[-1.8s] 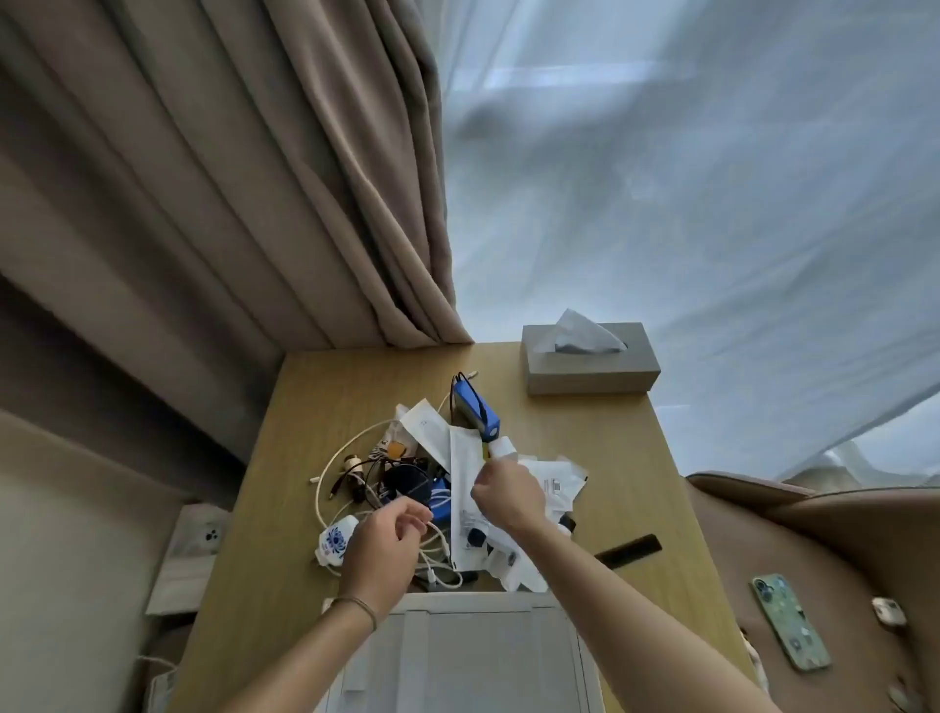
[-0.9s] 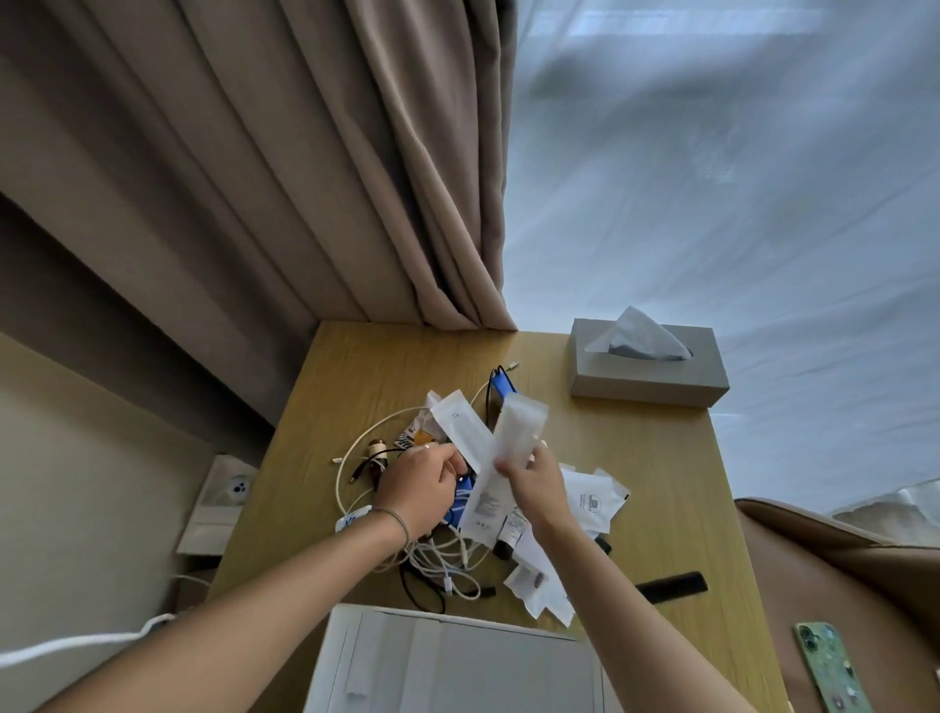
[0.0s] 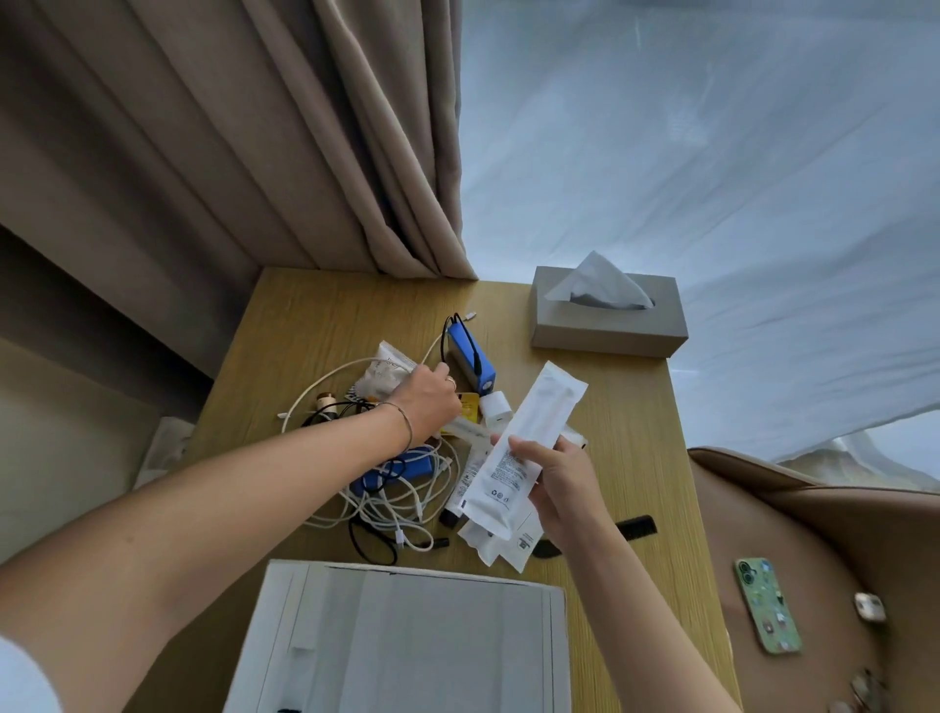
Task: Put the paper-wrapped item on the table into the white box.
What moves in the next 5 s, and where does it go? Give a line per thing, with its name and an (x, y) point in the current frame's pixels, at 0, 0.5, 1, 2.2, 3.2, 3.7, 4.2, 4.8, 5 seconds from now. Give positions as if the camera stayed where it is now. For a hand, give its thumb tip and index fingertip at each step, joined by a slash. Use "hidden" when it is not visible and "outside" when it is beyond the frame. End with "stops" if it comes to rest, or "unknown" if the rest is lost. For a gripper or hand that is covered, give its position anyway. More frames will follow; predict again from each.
long white paper packet: (523, 448) (496, 505) (415, 638) (402, 695) (413, 693) stops
long white paper packet: (455, 425) (445, 358) (278, 457) (306, 669) (469, 688) stops
square white sachet: (552, 454) (552, 454) (552, 454) (552, 454) (552, 454) (552, 454) (552, 454) (580, 469) (589, 474)
left hand: (434, 397)/(435, 398) (394, 388)/(391, 390) (260, 498)/(269, 467) (289, 698)/(301, 669) (458, 697)/(455, 686) (475, 695)/(450, 684) (470, 635)/(468, 639) (479, 505)/(488, 509) (492, 508)/(499, 510)
right hand: (506, 443)/(508, 431) (487, 495)/(477, 485) (410, 648)/(404, 643) (402, 688)/(417, 706) (497, 695)/(484, 709) (507, 673)/(499, 697) (561, 520)/(551, 535) (541, 466)/(530, 430) (556, 459)/(554, 454)

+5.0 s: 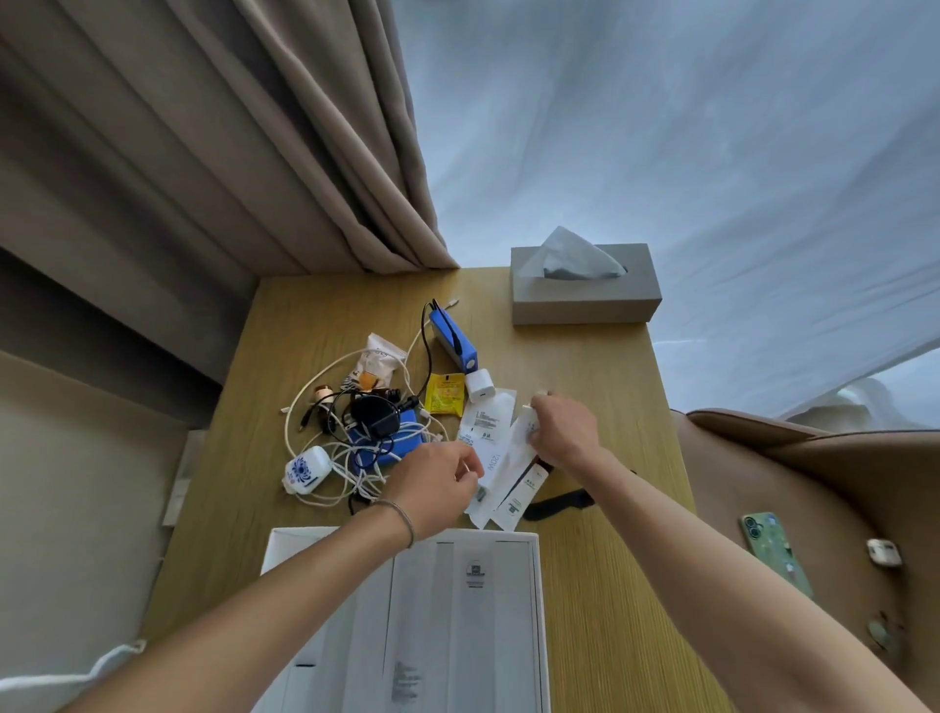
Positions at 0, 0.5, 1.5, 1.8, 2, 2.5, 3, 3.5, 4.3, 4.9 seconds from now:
square white sachet: (569, 440) (594, 446) (596, 485) (580, 485) (558, 495) (545, 552) (543, 588) (517, 606) (429, 589) (424, 594)
long white paper packet: (502, 468) (502, 468) (535, 409) (507, 390) (474, 435) (438, 583) (439, 617) (442, 626) (441, 673) (441, 673)
left hand: (471, 469)/(479, 472) (523, 429)/(520, 420) (564, 391)/(537, 373) (527, 363)/(500, 348) (488, 402)/(463, 388) (436, 574)/(419, 547) (437, 605)/(423, 586) (420, 664)/(429, 594) (365, 668)/(370, 661) (359, 621)/(374, 604)
right hand: (538, 425)/(537, 421) (590, 426)/(611, 399) (588, 474)/(615, 421) (572, 477)/(601, 415) (547, 494)/(577, 426) (530, 554)/(563, 483) (527, 596)/(557, 516) (518, 623)/(527, 528) (424, 591)/(430, 576) (420, 562)/(444, 577)

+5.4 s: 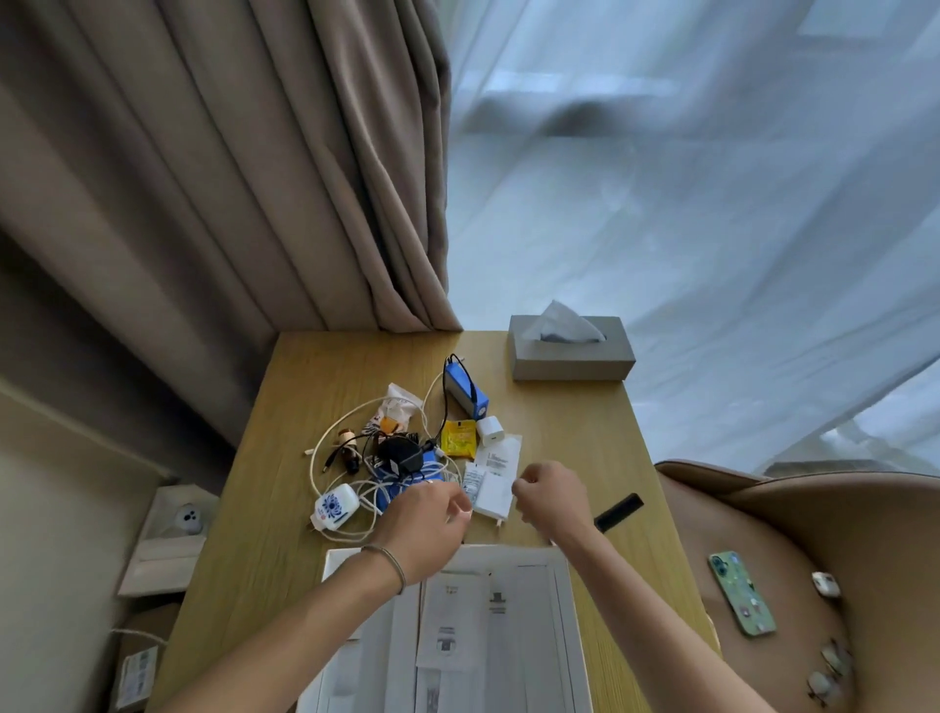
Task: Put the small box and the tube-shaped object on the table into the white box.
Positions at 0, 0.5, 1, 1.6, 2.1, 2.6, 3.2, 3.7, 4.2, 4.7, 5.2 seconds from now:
square white sachet: (499, 457) (499, 457) (506, 448) (530, 448) (538, 458) (537, 464) (514, 558) (486, 693) (449, 711) outside outside
yellow tea bag packet: (458, 438) (458, 438) (458, 438) (458, 438) (434, 423) (468, 423) (431, 515) (425, 614) (409, 661) (450, 683) outside
left hand: (467, 507)/(470, 504) (452, 485)/(461, 489) (456, 452)/(463, 459) (459, 447)/(466, 413) (455, 439)/(478, 409) (456, 425)/(475, 404) (423, 505)/(435, 500) (424, 611)/(419, 607) (404, 654)/(398, 639) (441, 663)/(441, 661) (479, 697)/(484, 687)
right hand: (520, 486)/(518, 497) (486, 455)/(514, 436) (506, 451)/(522, 431) (539, 439)/(543, 434) (548, 448)/(546, 443) (549, 454)/(549, 448) (514, 543)/(523, 536) (471, 685)/(476, 644) (446, 701)/(449, 650) (518, 617)/(499, 611) (529, 594)/(508, 579)

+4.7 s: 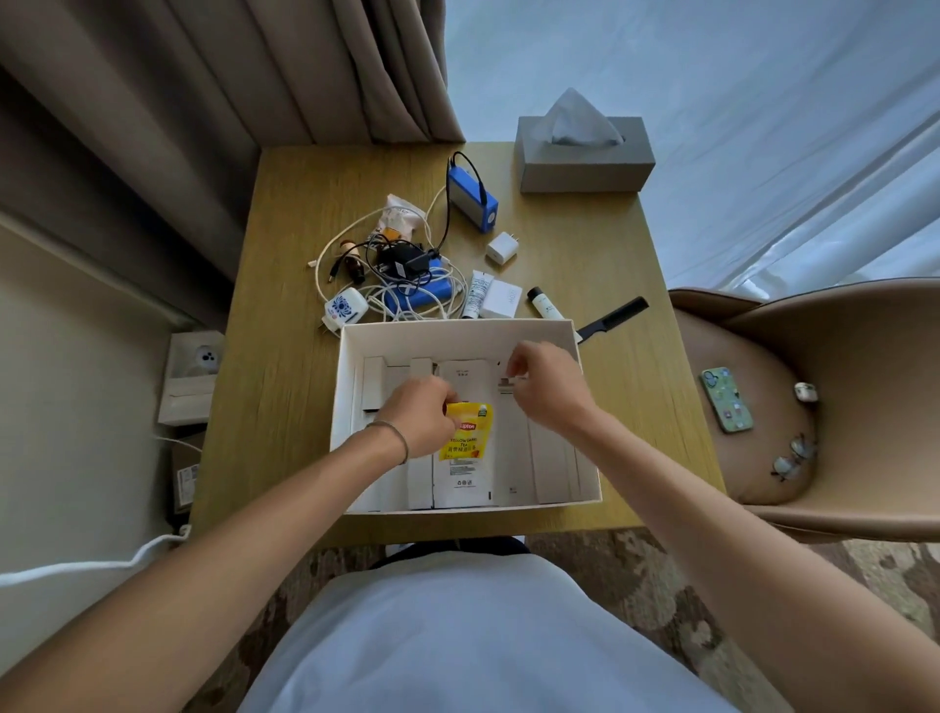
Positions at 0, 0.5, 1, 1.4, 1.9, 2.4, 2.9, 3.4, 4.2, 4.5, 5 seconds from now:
yellow tea bag packet: (466, 431) (511, 464) stops
large white charger block: (501, 300) (501, 300) (501, 300) (501, 300) (487, 280) (470, 256) (445, 260) (383, 340) (387, 374) (393, 364) (400, 361)
white plug-in device with blue pattern: (345, 309) (345, 309) (345, 309) (345, 309) (345, 309) (351, 304) (356, 308) (317, 270) (295, 333) (288, 322) (398, 392)
left hand: (457, 417)/(457, 417) (491, 448)/(495, 443) (501, 371)/(498, 370) (439, 293)/(447, 289) (396, 285)/(404, 284) (341, 303)/(343, 286) (353, 323)/(347, 299) (340, 267)/(317, 274) (319, 319)/(305, 330) (300, 304)/(292, 305) (410, 405)/(390, 385)
right hand: (527, 379)/(510, 376) (538, 355)/(518, 344) (529, 300)/(510, 298) (511, 288)/(492, 270) (489, 302)/(495, 283) (451, 250)/(467, 249) (439, 244)/(428, 263) (361, 359)/(366, 337) (368, 392)/(395, 376) (379, 382)/(405, 394) (443, 361)/(441, 380)

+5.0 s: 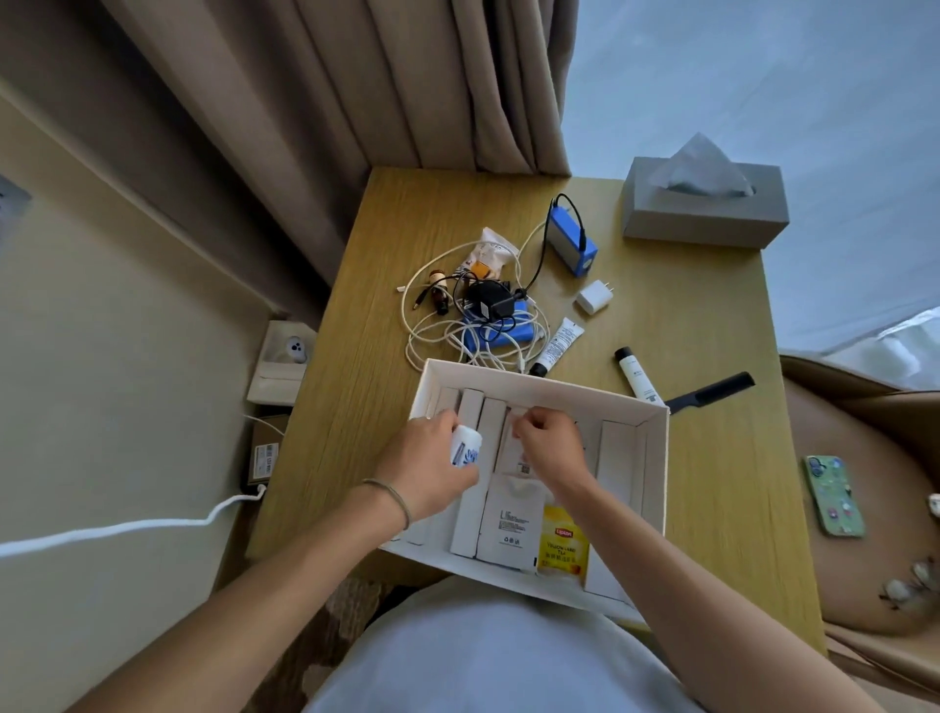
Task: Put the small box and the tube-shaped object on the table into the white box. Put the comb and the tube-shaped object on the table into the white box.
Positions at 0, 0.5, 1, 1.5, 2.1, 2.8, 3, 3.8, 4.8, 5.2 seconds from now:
white plug-in device with blue pattern: (464, 447) (464, 461) (464, 459) (461, 462) stops
small white charger: (593, 297) (593, 297) (593, 297) (593, 297) (594, 295) (596, 292) (618, 297) (642, 335) (444, 511) (440, 541)
white tube with black cap: (558, 345) (558, 345) (558, 345) (558, 345) (558, 345) (558, 345) (568, 330) (597, 323) (404, 381) (398, 407)
left hand: (474, 464)/(458, 439) (472, 469)/(452, 458) (463, 475)/(453, 436) (511, 414)/(513, 397) (514, 333)/(522, 316) (545, 338)/(551, 336) (550, 345)/(559, 334) (595, 332)/(599, 310) (417, 403)/(420, 396) (406, 427)/(411, 434)
right hand: (514, 416)/(510, 436) (525, 426)/(521, 446) (523, 422)/(518, 442) (534, 370)/(536, 396) (606, 292)/(610, 272) (583, 290)/(596, 284) (613, 277)/(604, 291) (620, 322)/(624, 329) (440, 521)/(434, 498) (449, 528)/(439, 532)

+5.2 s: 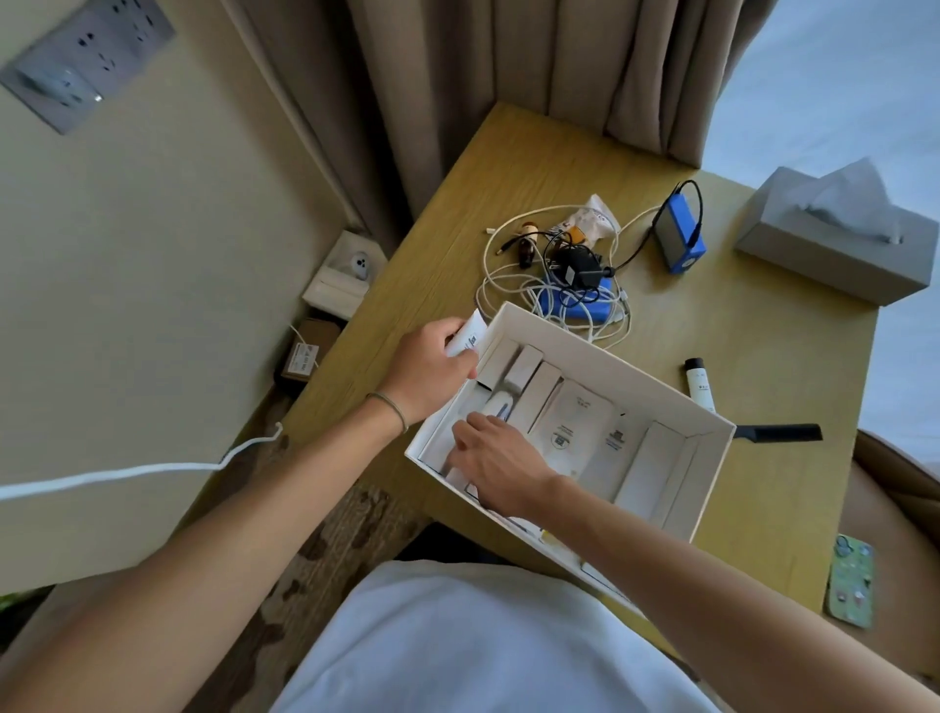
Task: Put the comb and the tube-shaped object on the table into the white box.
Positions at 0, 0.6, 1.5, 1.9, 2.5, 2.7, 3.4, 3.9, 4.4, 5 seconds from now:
white tube with black cap: (467, 335) (553, 404) (569, 409) (570, 413) stops
white tube with black cap: (708, 394) (708, 394) (708, 394) (701, 390) (831, 379) (904, 414) (919, 498) (929, 490) (712, 423) (582, 425)
black comb: (777, 432) (777, 432) (777, 432) (777, 432) (777, 432) (777, 432) (804, 429) (822, 402) (749, 309) (572, 376)
left hand: (470, 356)/(475, 363) (553, 402)/(554, 382) (556, 422)/(569, 402) (581, 401)/(603, 394) (744, 384)/(772, 386) (780, 384)/(791, 382) (792, 439)/(772, 404) (854, 392)/(834, 394) (789, 262)/(752, 299) (594, 338)/(578, 362)
right hand: (473, 466)/(462, 466) (583, 451)/(565, 440) (743, 401)/(726, 393) (705, 388)/(717, 387) (820, 375)/(809, 383) (887, 407)/(873, 413) (909, 479)/(894, 483) outside/(892, 462) (703, 412)/(689, 402) (577, 424)/(576, 437)

